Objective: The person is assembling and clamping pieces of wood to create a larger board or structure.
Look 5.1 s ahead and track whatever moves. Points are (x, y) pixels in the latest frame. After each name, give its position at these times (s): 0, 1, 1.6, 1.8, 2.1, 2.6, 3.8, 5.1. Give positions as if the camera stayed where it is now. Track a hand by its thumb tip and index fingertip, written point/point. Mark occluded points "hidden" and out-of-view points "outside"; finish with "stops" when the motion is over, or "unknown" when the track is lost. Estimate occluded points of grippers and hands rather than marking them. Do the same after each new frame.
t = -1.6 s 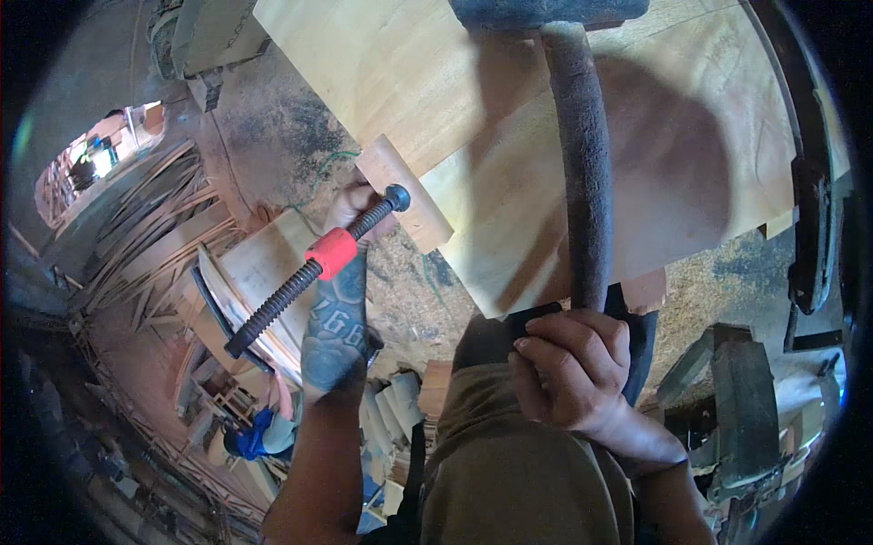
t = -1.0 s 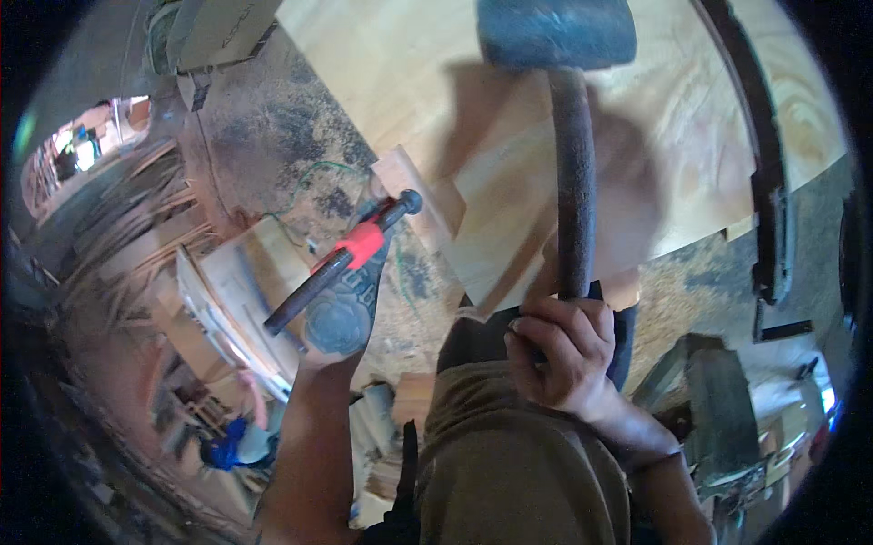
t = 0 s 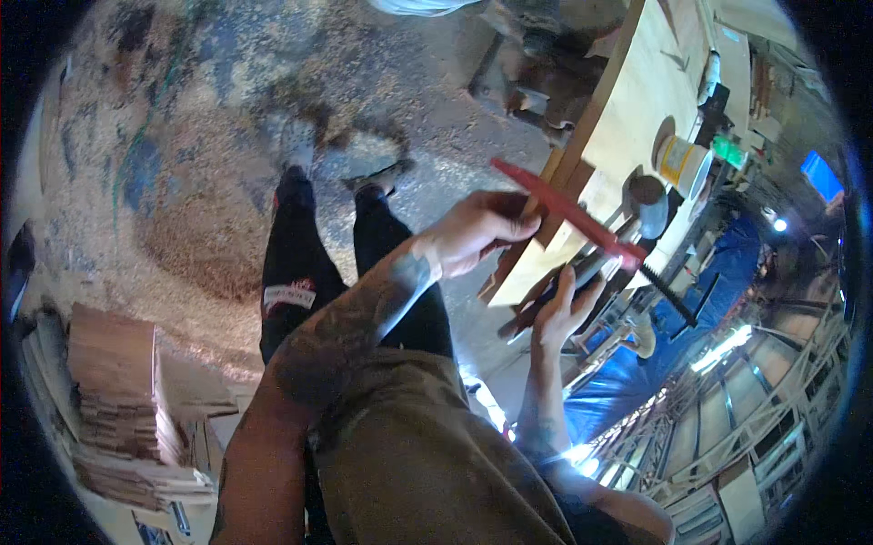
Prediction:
rubber mallet with wooden handle: (607, 249) (617, 282) (616, 281) (616, 278) stops
red C-clamp: (573, 215) (573, 215) (573, 215) (573, 215) (573, 215) (573, 215) (573, 215) (553, 201)
left hand: (536, 228)/(547, 218) (513, 273)/(527, 233) (508, 276)/(518, 237) (523, 279)/(525, 241) (523, 274)/(527, 239) (524, 272)/(534, 238) (507, 236)/(496, 177) (707, 336)/(709, 247)
right hand: (573, 273)/(588, 265) (591, 310)/(611, 307) (585, 316)/(605, 315) (580, 316)/(601, 316) (567, 318)/(591, 319) (562, 313)/(588, 315) (652, 294)/(672, 292) (646, 302)/(659, 280)

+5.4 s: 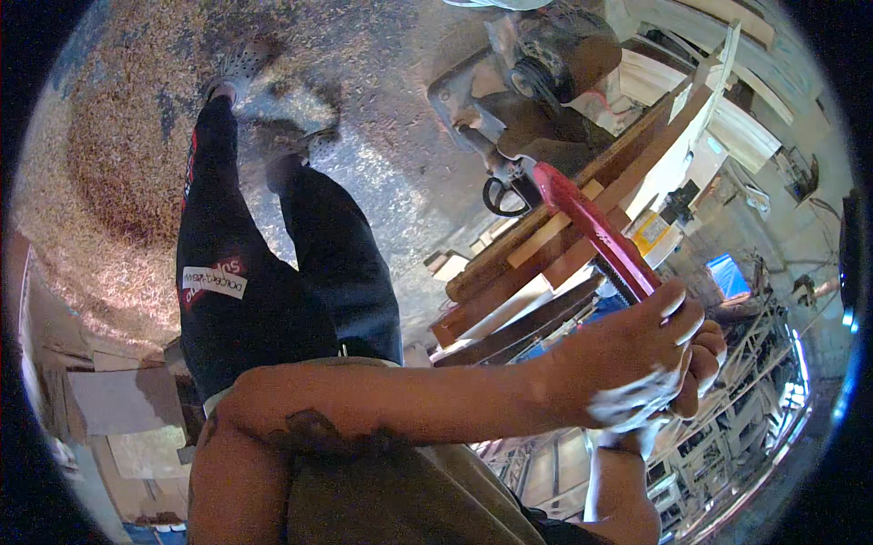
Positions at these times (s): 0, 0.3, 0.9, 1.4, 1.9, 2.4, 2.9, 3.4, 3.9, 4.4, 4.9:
rubber mallet with wooden handle: (525, 327) (525, 327) (525, 327) (525, 327) (497, 212) (502, 210) (545, 213) (539, 255) (523, 213) (496, 195) (475, 191)
red C-clamp: (610, 245) (603, 236) (600, 253) (587, 235) (562, 161) (566, 175) (571, 180) (558, 176) (566, 175) (568, 182) (553, 178)
left hand: (648, 383)/(651, 349) (635, 318)/(632, 301) (617, 330)/(616, 319) (554, 221)/(610, 195) (575, 208)/(584, 182) (569, 210)/(581, 192) (579, 191)/(582, 188) (564, 173)/(572, 180) (565, 171)/(572, 178) (564, 174)/(569, 177) (546, 158)/(553, 161)
right hand: (661, 335)/(659, 319) (688, 357)/(674, 343) (664, 352)/(631, 326) (651, 313)/(681, 309) (503, 289)/(503, 275) (513, 324)/(523, 313) (544, 328)/(552, 312) (547, 357)/(546, 343) (529, 314)/(520, 309) (509, 299)/(496, 296) (487, 298)/(483, 293)

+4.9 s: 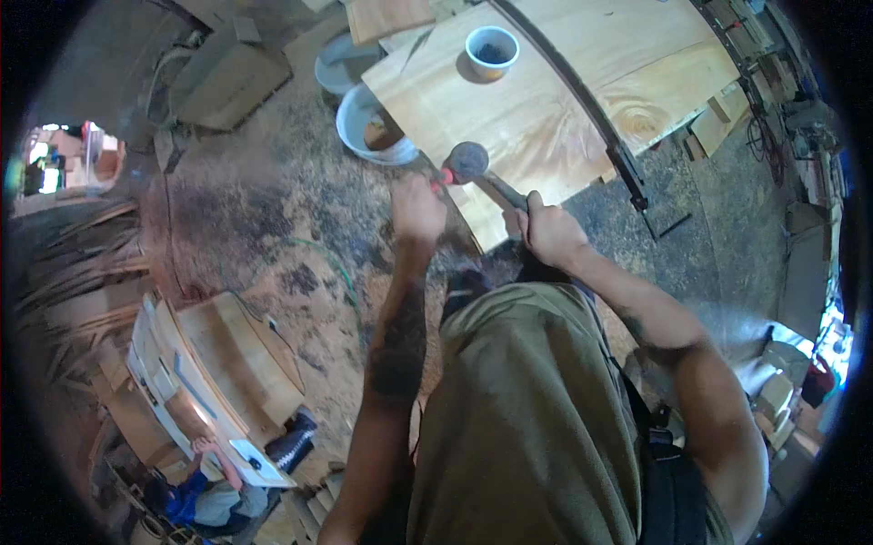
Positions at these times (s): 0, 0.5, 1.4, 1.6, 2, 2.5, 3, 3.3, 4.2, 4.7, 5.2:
rubber mallet with wooden handle: (496, 184) (555, 201) (581, 135) (575, 143) (661, 98) (612, 114) (619, 101) (621, 109) (624, 80) (646, 86) (646, 87)
red C-clamp: (442, 180) (423, 191) stops
left hand: (427, 192)/(433, 182) (465, 216)/(452, 190) (538, 161)/(527, 135) (536, 157)/(526, 132) (555, 154)/(543, 112) (539, 157)/(535, 120) (594, 124)/(577, 111) (595, 129)/(581, 123) (602, 126)/(585, 117) stops
right hand: (523, 215)/(535, 210) (562, 242)/(567, 243) (594, 175)/(600, 177) (592, 185)/(595, 187) (666, 135)/(660, 137) (628, 131)/(632, 134) (635, 124)/(638, 132) (637, 133)/(642, 138) (642, 100)/(648, 111) (658, 109)/(660, 121) (653, 109)/(661, 115)

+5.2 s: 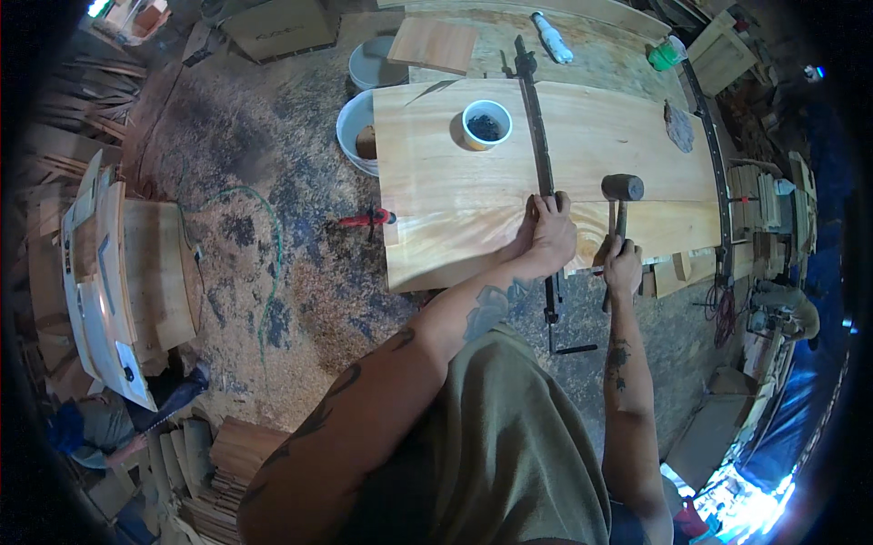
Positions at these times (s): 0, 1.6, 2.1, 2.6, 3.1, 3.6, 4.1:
red C-clamp: (366, 219) (355, 212) stops
long black bar clamp: (543, 163) (543, 163) (543, 163) (543, 163) (536, 207) (540, 209) (556, 203)
left hand: (562, 233)/(553, 221) (362, 215)/(352, 203) (356, 213)/(324, 195) (511, 282)/(490, 271) (539, 287)/(507, 274) (533, 286)/(518, 277) (547, 276)/(530, 256)
right hand: (616, 237)/(622, 244) (367, 232)/(352, 219) (643, 288)/(647, 280) (634, 336)/(629, 333) (616, 331)/(613, 322) (599, 330)/(596, 319) (606, 327)/(600, 320)

